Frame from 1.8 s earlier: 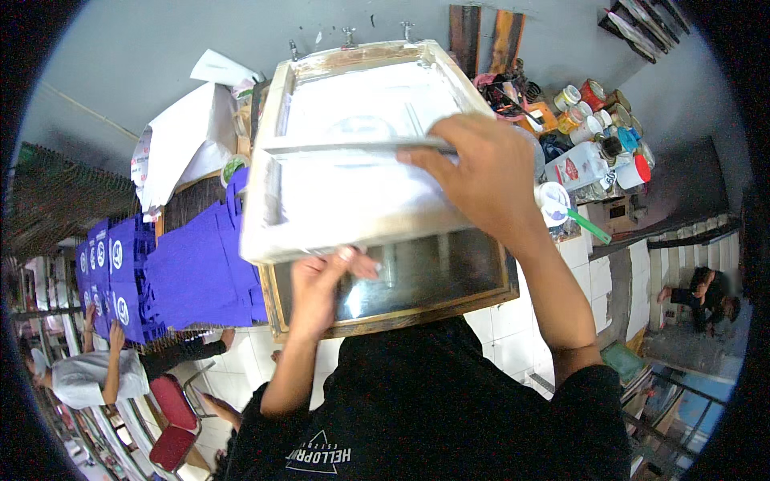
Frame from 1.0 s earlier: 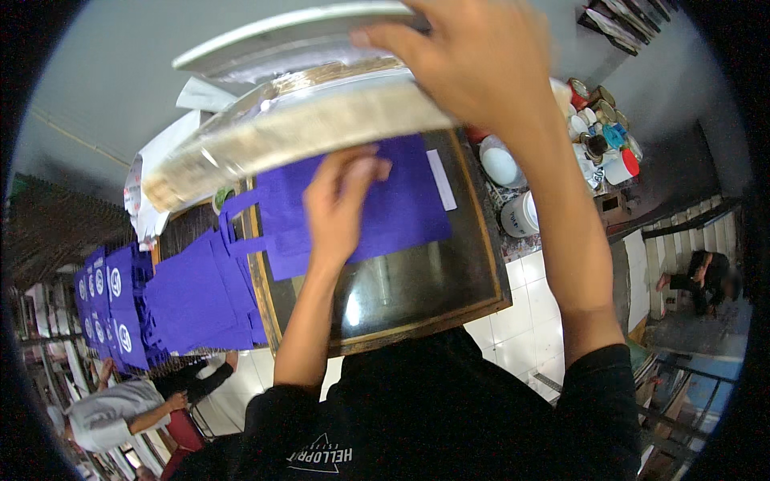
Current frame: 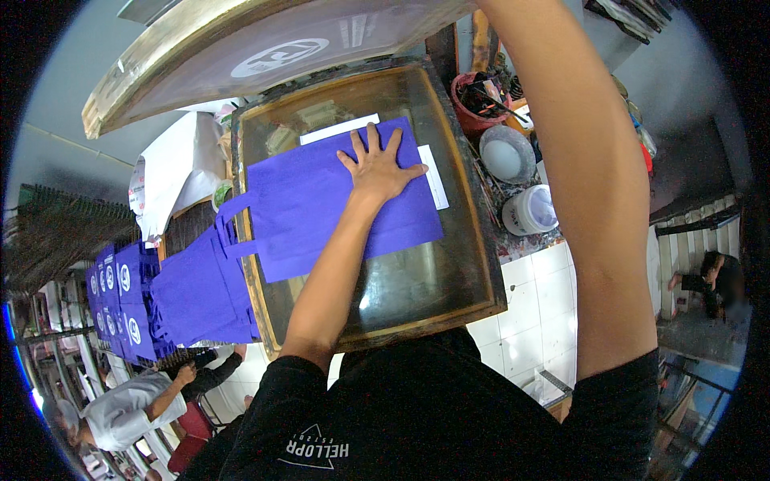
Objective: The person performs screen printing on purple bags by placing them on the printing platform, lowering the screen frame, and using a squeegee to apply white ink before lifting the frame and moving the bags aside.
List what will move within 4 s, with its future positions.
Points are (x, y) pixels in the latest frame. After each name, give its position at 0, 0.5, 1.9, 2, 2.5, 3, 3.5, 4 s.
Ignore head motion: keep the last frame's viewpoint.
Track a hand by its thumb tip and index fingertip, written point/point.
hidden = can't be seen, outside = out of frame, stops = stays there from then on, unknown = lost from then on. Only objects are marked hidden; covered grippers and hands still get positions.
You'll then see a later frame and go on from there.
wooden screen printing frame: (283, 46) (283, 85) (351, 177) (351, 177) (351, 177) (351, 177) (343, 171) (301, 131)
metal squeegee: (150, 8) (194, 53) (330, 106) (341, 116) (335, 169) (354, 254) (348, 258) (250, 50)
purple tote bag: (343, 202) (227, 226) (227, 226) (227, 226) (227, 226) (227, 226) (227, 226) (330, 200)
left hand: (426, 170)/(395, 131) (385, 151)/(356, 119) (334, 281)/(350, 278) (317, 224)/(322, 213) (304, 181)/(299, 172) (322, 268)/(318, 258) (313, 296)/(240, 270) (289, 244)/(286, 232)
right hand: outside (289, 3)/outside (336, 121)/(358, 96) (338, 127)/(363, 103) (349, 177)/(375, 153) (376, 253)/(396, 236) (394, 249)/(393, 238) (317, 47)/(359, 24)

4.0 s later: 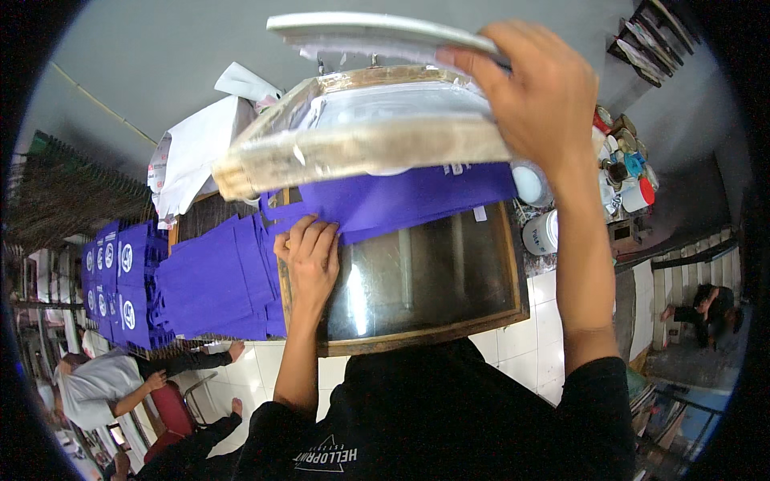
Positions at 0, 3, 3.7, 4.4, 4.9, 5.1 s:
wooden screen printing frame: (379, 126) hidden (372, 34) (366, 35) stops
purple tote bag: (397, 196) (75, 286) hidden hidden hidden hidden
purple tote bag: hidden (341, 233) (372, 214) stops
left hand: (334, 237)/(334, 225) (413, 263)/(413, 233) (461, 195)/(449, 158) (461, 180)/(432, 143) stops

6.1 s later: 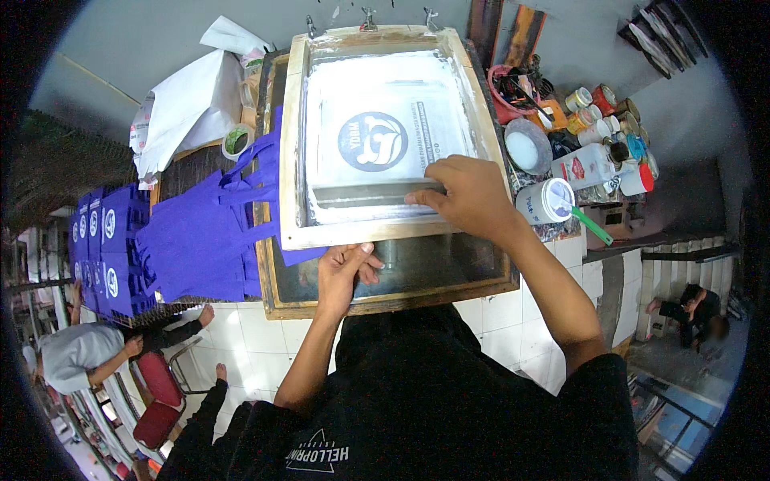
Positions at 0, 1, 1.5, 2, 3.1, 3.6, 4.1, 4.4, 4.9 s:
wooden screen printing frame: (391, 132) (387, 133) (387, 133) (387, 133) (374, 42) outside outside outside outside
metal squeegee: (391, 195) (379, 79) (370, 128) (378, 209) outside hidden hidden hidden hidden
purple tote bag: (274, 192) (274, 192) (274, 192) (274, 192) (346, 147) (193, 261) (214, 272) (180, 296) (180, 296)
purple tote bag: hidden hidden hidden hidden (316, 186) (316, 186) (316, 186) (357, 168) (378, 156)
left hand: (369, 244)/(375, 256) (357, 177)/(362, 169) (341, 133)/(336, 126) (346, 229)/(338, 201) (259, 209)/(262, 180) (135, 286)/(129, 266) (178, 249)/(163, 243) (415, 150)/(393, 112) (454, 143)/(430, 102)
right hand: (413, 199)/(435, 184) (376, 86)/(405, 73) (385, 140)/(412, 124) (403, 215)/(422, 201) outside outside outside outside outside

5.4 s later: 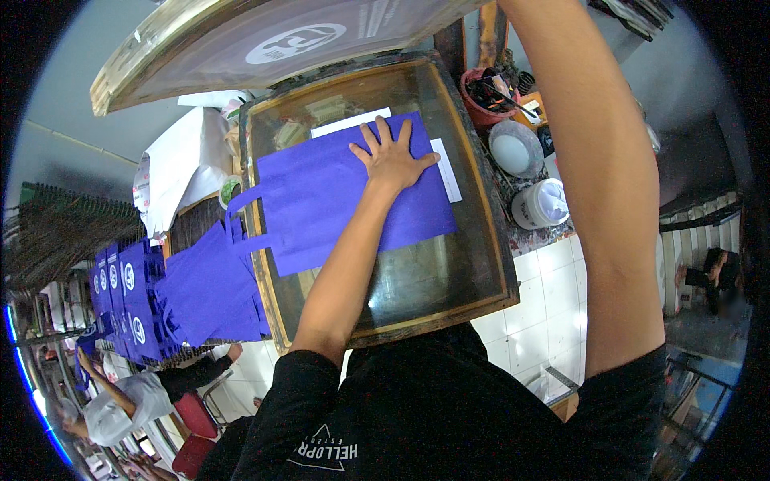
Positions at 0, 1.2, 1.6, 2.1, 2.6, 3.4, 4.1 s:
wooden screen printing frame: (296, 38) (367, 169) (372, 170) (364, 170) (364, 170) (352, 166) (302, 99)
metal squeegee: hidden (352, 193) (338, 98) (332, 121) (352, 190) (357, 243) (311, 15)
purple tote bag: (355, 195) (220, 223) (220, 223) (220, 223) (220, 223) (220, 223) (334, 152)
left hand: (438, 157)/(405, 121) (368, 286)/(374, 296) (353, 291)/(370, 286) (301, 132)/(292, 119) (320, 200)/(313, 192) (321, 286)/(234, 261) (333, 204)/(320, 186)
right hand: outside (372, 194)/(383, 175) (352, 113)/(364, 91) (351, 126)/(376, 106) (376, 193)/(403, 176) (416, 225)/(416, 212) (338, 4)/outside

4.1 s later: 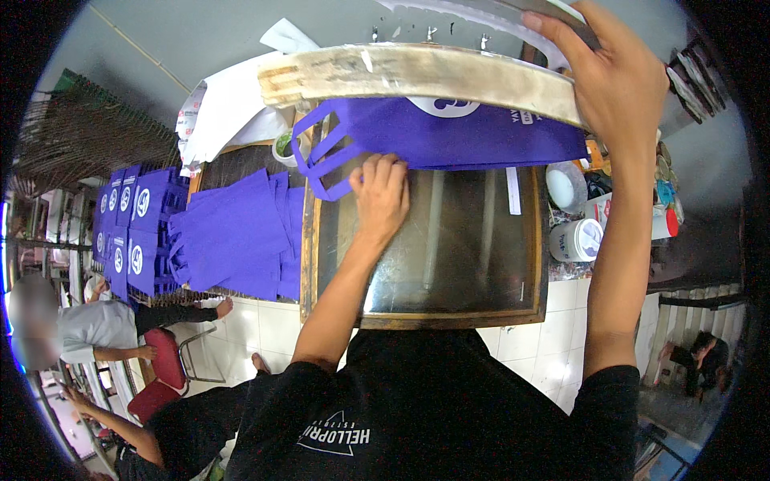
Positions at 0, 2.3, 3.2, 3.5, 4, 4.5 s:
wooden screen printing frame: (439, 75) (471, 19) (423, 9) (418, 9) (418, 84) (441, 161)
metal squeegee: (505, 14) hidden hidden hidden (433, 18) (435, 224)
purple tote bag: (451, 132) (98, 250) hidden hidden hidden hidden
purple tote bag: (231, 234) (371, 209) (421, 186) (420, 183) (336, 166) (336, 166)
left hand: (406, 183)/(402, 161) (453, 266)/(453, 246) (500, 179)/(479, 134) (501, 176)/(479, 133) (468, 150)/(456, 123) (424, 266)/(426, 278)
right hand: (538, 22)/(563, 26) outside outside outside (500, 29)/(530, 38) (462, 226)/(486, 218)

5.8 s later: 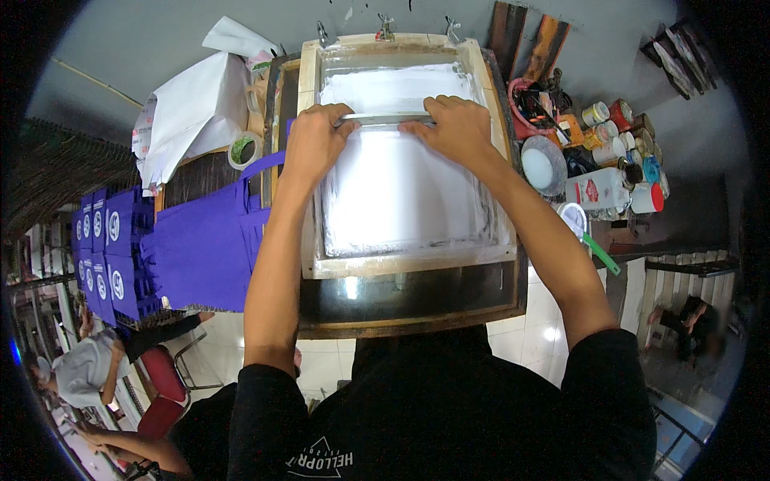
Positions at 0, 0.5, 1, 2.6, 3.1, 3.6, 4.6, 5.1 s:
wooden screen printing frame: (404, 156) (404, 156) (407, 150) hidden hidden outside hidden hidden
metal squeegee: (385, 120) (392, 229) (403, 244) hidden hidden hidden hidden hidden
purple tote bag: (262, 186) (262, 186) (262, 186) (172, 269) (51, 317) stops
purple tote bag: (200, 250) (200, 250) (200, 250) (200, 250) (235, 255) (300, 223) (383, 181) (384, 177)
left hand: (353, 126)/(348, 114) (357, 236)/(353, 223) (343, 276)/(280, 238) (135, 293)/(132, 294) (251, 280)/(247, 272) (402, 261)/(402, 247) (470, 164)/(447, 119) (475, 156)/(444, 108)
right hand: (402, 130)/(433, 116) (412, 232)/(444, 219) (452, 244)/(456, 229) unknown

